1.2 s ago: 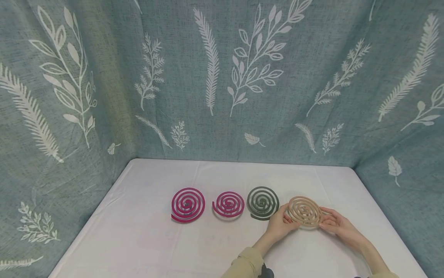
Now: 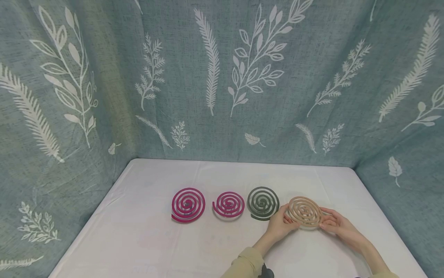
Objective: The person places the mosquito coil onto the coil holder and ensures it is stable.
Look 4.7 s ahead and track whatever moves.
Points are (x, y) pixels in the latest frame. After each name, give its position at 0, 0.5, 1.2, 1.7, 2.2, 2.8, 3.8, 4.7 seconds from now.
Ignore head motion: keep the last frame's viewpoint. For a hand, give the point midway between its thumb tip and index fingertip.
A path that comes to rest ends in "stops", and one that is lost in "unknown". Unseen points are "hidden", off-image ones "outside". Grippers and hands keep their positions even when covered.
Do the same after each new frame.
left hand: (283, 211) (283, 211) (283, 211) (283, 211) (283, 211) (283, 210) (281, 212) (266, 247)

